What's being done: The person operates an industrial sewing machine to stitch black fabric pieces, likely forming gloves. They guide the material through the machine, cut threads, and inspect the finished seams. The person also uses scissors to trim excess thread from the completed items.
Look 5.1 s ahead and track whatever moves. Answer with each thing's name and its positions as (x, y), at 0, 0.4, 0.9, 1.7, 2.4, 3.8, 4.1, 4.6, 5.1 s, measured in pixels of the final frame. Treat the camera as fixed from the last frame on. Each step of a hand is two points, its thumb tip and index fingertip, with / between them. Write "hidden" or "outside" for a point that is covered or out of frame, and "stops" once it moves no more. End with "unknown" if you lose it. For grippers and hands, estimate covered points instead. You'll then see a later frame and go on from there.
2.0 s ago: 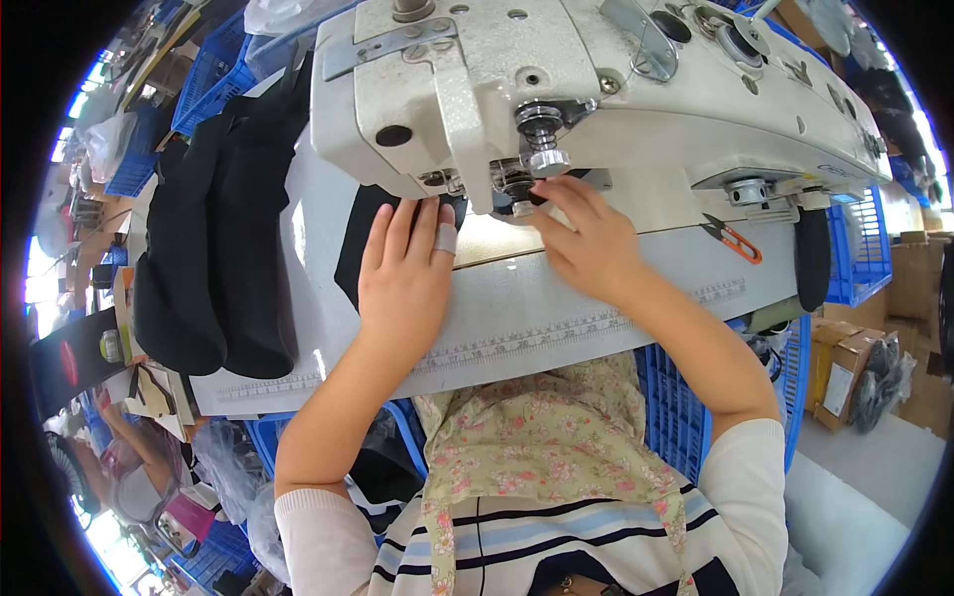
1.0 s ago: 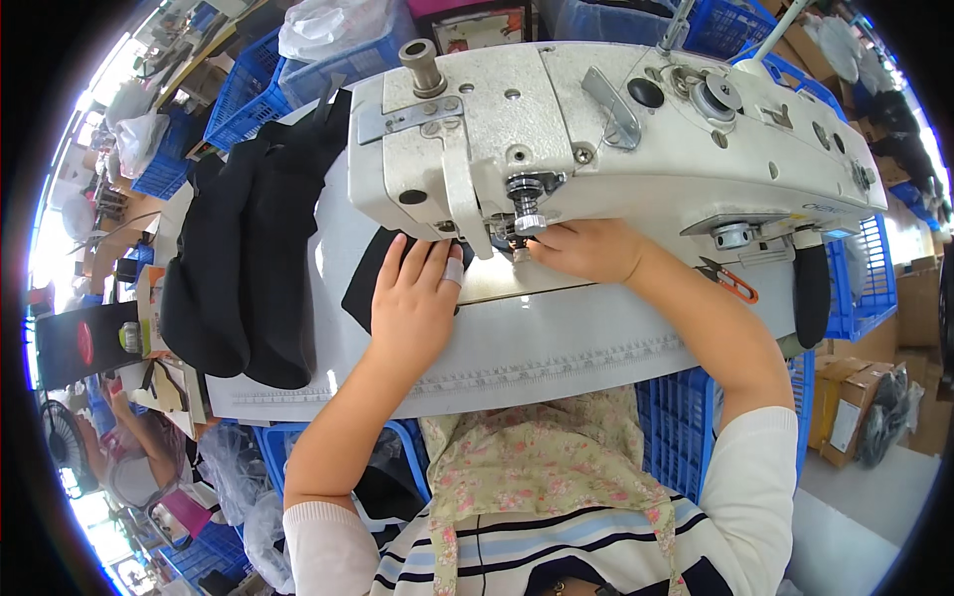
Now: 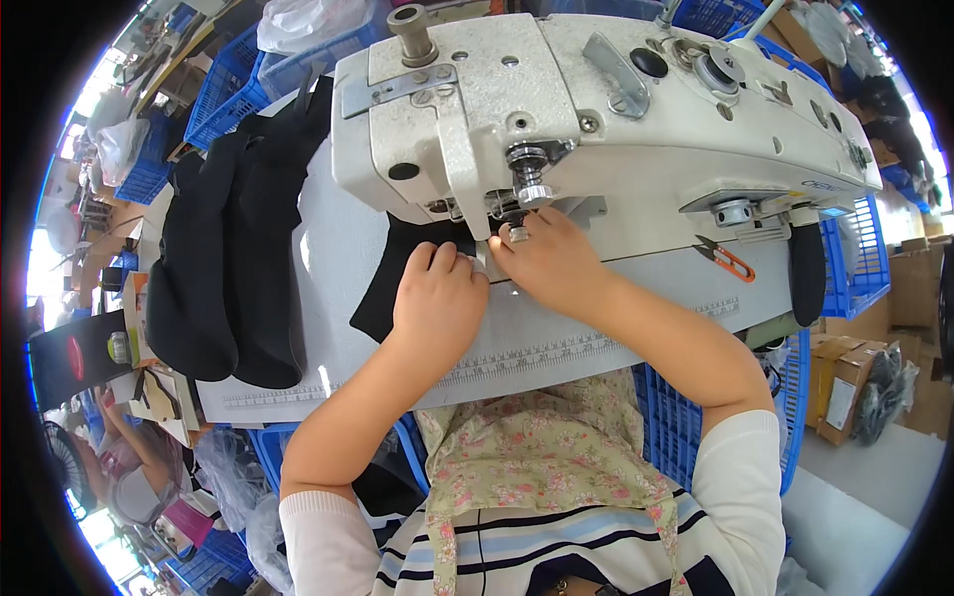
black and grey fabric bootie: (396, 261) (399, 256) (390, 254) (425, 238) (420, 235) (439, 235) (436, 231) (440, 228) (424, 229)
left hand: (468, 296)/(464, 281) (469, 277)/(463, 270) (463, 271)/(456, 258) (463, 293)/(462, 272) (476, 277)/(468, 261) (472, 287)/(468, 280) (469, 279)/(467, 268) (467, 274)/(466, 263) (465, 267)/(466, 254)
right hand: (513, 258)/(517, 256) (501, 257)/(505, 253) (514, 252)/(515, 247) (516, 266)/(524, 264) (501, 253)/(496, 230) (513, 274)/(514, 266) (514, 274)/(513, 260) (516, 272)/(515, 255) (517, 270)/(519, 252)

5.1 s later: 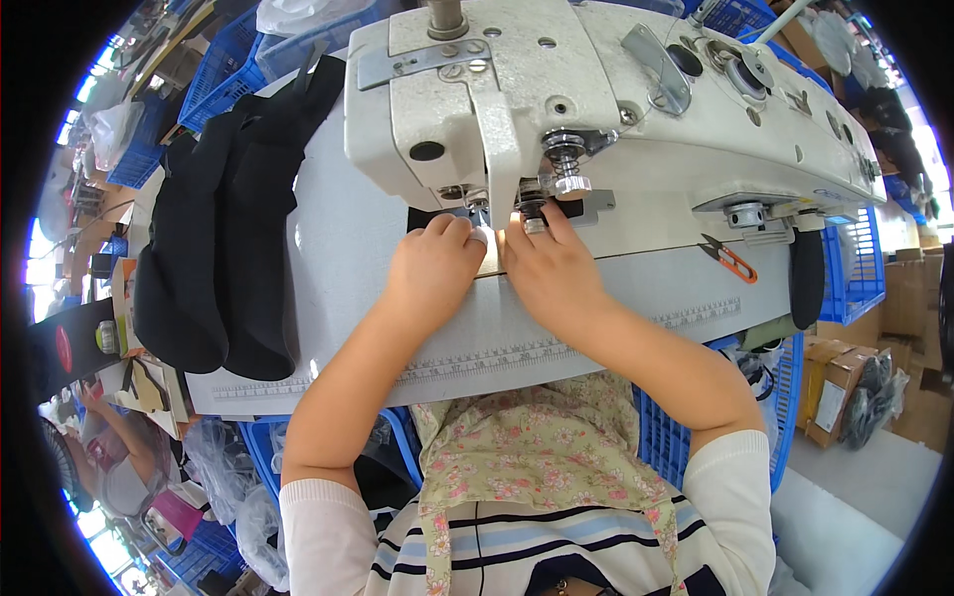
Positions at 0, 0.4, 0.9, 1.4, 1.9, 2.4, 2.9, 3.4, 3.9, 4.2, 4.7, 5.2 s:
black and grey fabric bootie: (426, 216) (412, 216) (409, 216) (411, 220) (515, 232) (514, 235) (551, 218) (587, 203) (582, 203) stops
left hand: (467, 257)/(468, 244) (465, 249)/(463, 241) (467, 256)/(471, 251) (457, 248)/(461, 236) (455, 248)/(460, 233) (456, 245)/(461, 229) (456, 247)/(456, 239) (453, 252)/(454, 240) (442, 243)/(446, 234) (442, 240)/(445, 235) (442, 238)/(445, 233) (430, 199)/(425, 191)
right hand: (521, 261)/(523, 243) (514, 255)/(516, 244) (556, 222)/(550, 210) (539, 229)/(541, 226) (543, 236)/(545, 228) (540, 238)/(540, 233) (527, 247)/(532, 248) (509, 249)/(504, 239) (505, 248)/(506, 245) (506, 245)/(507, 244) (500, 252)/(505, 249) (519, 245)/(512, 238)

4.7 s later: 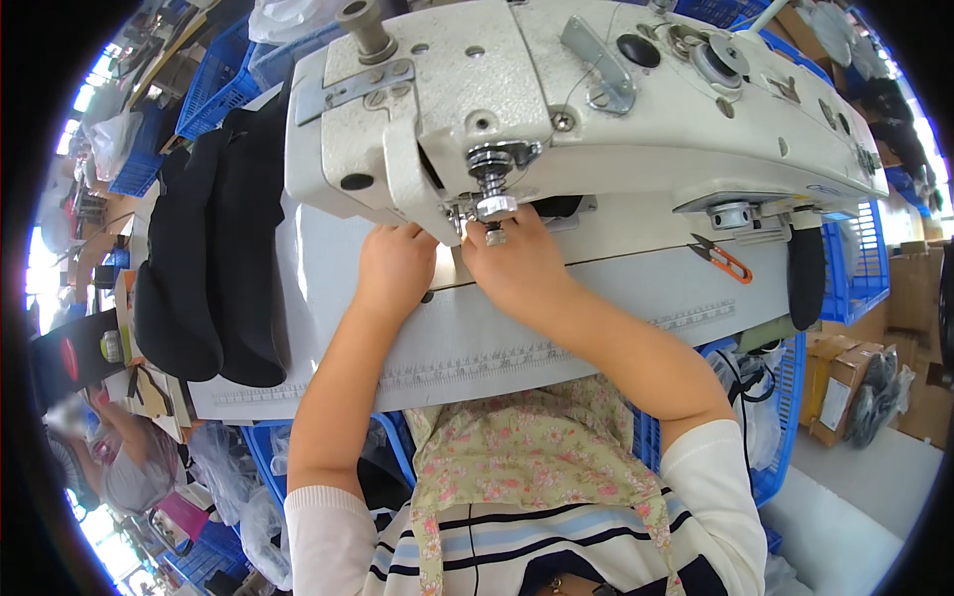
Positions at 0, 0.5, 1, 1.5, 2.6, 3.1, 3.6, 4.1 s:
left hand: (425, 246)/(429, 241) (412, 207)/(407, 199) (421, 254)/(423, 247) (439, 258)/(439, 248) (444, 259)/(444, 253) (439, 267)/(443, 249) (446, 257)/(445, 252) (445, 263)/(443, 259)
right hand: (481, 258)/(487, 255) (499, 251)/(493, 244) (515, 226)/(514, 221) (512, 242)/(504, 236) (500, 256)/(504, 257) (498, 260)/(502, 256) (490, 256)/(488, 249) (490, 251)/(495, 251)

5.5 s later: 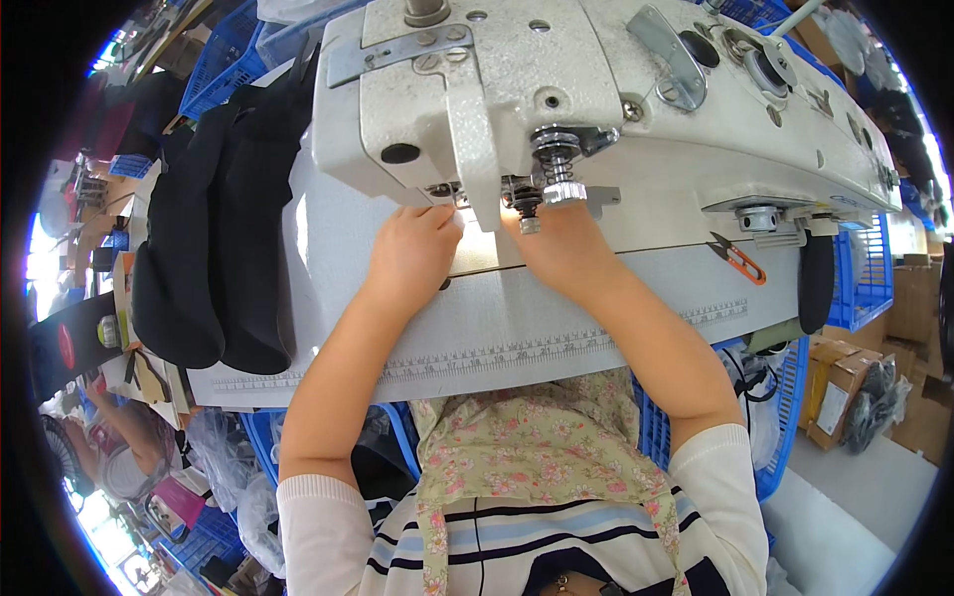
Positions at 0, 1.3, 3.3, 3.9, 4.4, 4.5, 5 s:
black and grey fabric bootie: hidden hidden (471, 507) (474, 500) (477, 475) (481, 483) (487, 492)
orange thread snips: (738, 258) (738, 258) (494, 539) (566, 500) (542, 483) (528, 495) (501, 504)
left hand: (446, 242)/(448, 234) (442, 231)/(443, 230) (439, 494)/(444, 481) (420, 483)/(425, 463) (411, 457)/(417, 435) (422, 464)/(428, 441) (442, 468)/(448, 446)
right hand: (528, 235)/(527, 234) (524, 227)/(528, 231) (517, 471)/(477, 472) (541, 453)/(526, 407) (529, 453)/(519, 405) (517, 463)/(500, 423) (504, 468)/(485, 439)

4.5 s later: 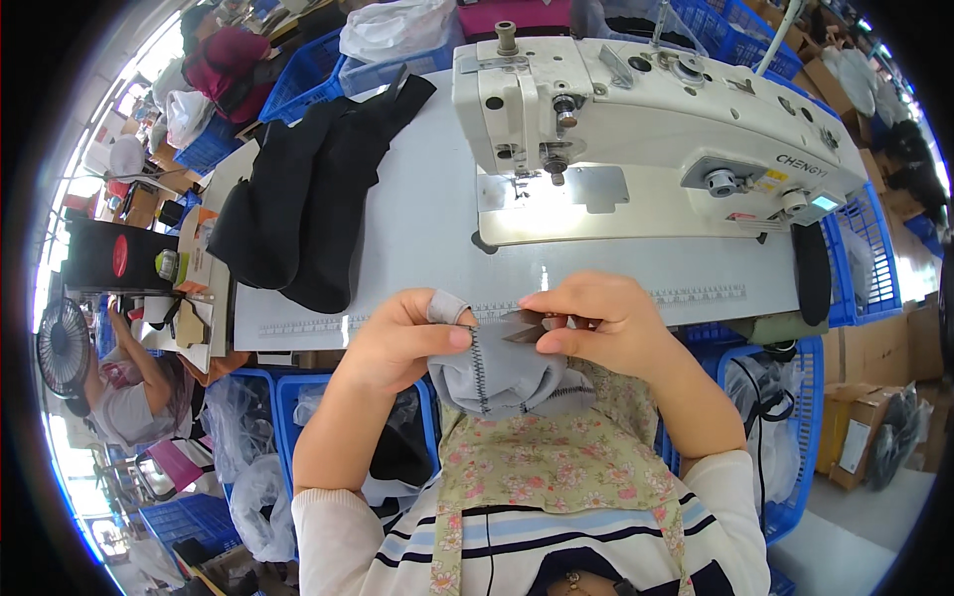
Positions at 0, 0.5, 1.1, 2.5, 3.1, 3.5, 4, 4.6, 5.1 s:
black and grey fabric bootie: (507, 372) (511, 379) (485, 332) (494, 345) (499, 343) (502, 339) (502, 358) stops
orange thread snips: (549, 323) (526, 330) (580, 346) (594, 344) (575, 351) (578, 347) (615, 341) (548, 369) (562, 360)
left hand: (459, 341)/(468, 325) (476, 345)/(484, 330) (426, 276)/(462, 270) (392, 346)/(455, 302) (397, 353)/(477, 299) (398, 354)/(484, 298) (429, 366)/(473, 330) (460, 348)/(498, 321) (460, 343)/(499, 322)
right hand: (540, 345)/(529, 305) (529, 350)/(516, 315) (551, 369)/(585, 332) (575, 369)/(589, 325) (567, 372)/(573, 342) (569, 369)/(574, 341) (591, 367)/(612, 319) (547, 388)/(537, 344) (556, 378)/(551, 335)

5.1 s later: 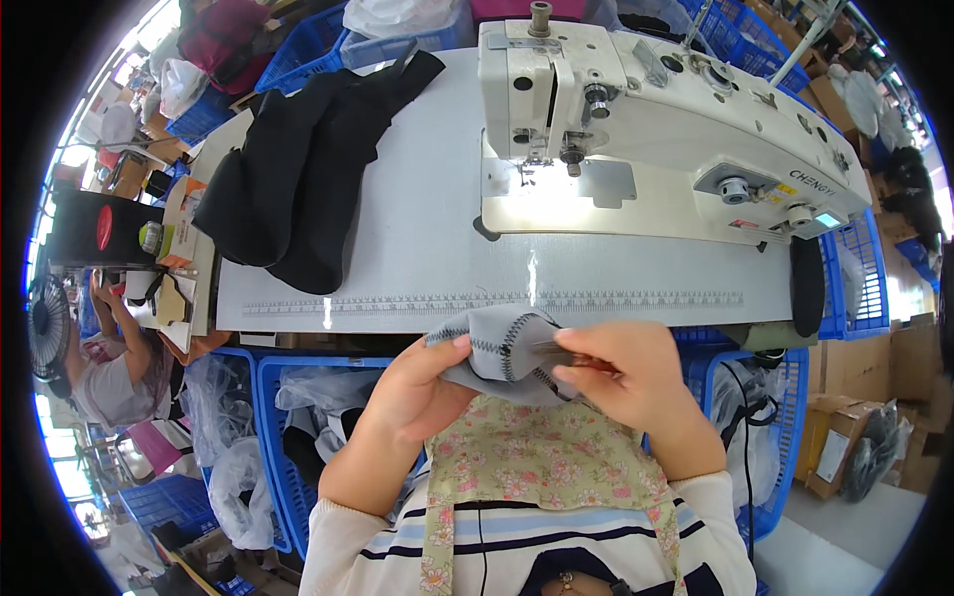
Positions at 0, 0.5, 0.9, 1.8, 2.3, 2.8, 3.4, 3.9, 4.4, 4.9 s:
black and grey fabric bootie: (507, 355) (494, 324) (502, 301) (512, 266) (524, 264) (504, 249) (476, 226) (481, 228) (500, 247) (500, 284)
orange thread snips: (575, 359) (645, 327) (635, 327) (609, 333) (561, 310) (581, 336) (529, 336) (524, 332) (601, 302) (535, 422)
left hand: (465, 334)/(505, 313) (381, 286)/(430, 264) (365, 278)/(407, 252) (431, 290)/(454, 276) (437, 292)/(464, 278) (413, 290)/(444, 272) (388, 298)/(421, 265) (388, 297)/(425, 264) (408, 305)/(429, 278) (411, 307)/(459, 271)
right hand: (564, 376)/(563, 331) (645, 321)/(638, 310) (611, 348)/(619, 316) (572, 360)/(603, 306) (550, 323)/(573, 293) (558, 353)/(579, 319) (542, 356)/(549, 337) (550, 360)/(544, 328) (547, 329)/(582, 279) (538, 383)/(542, 381)

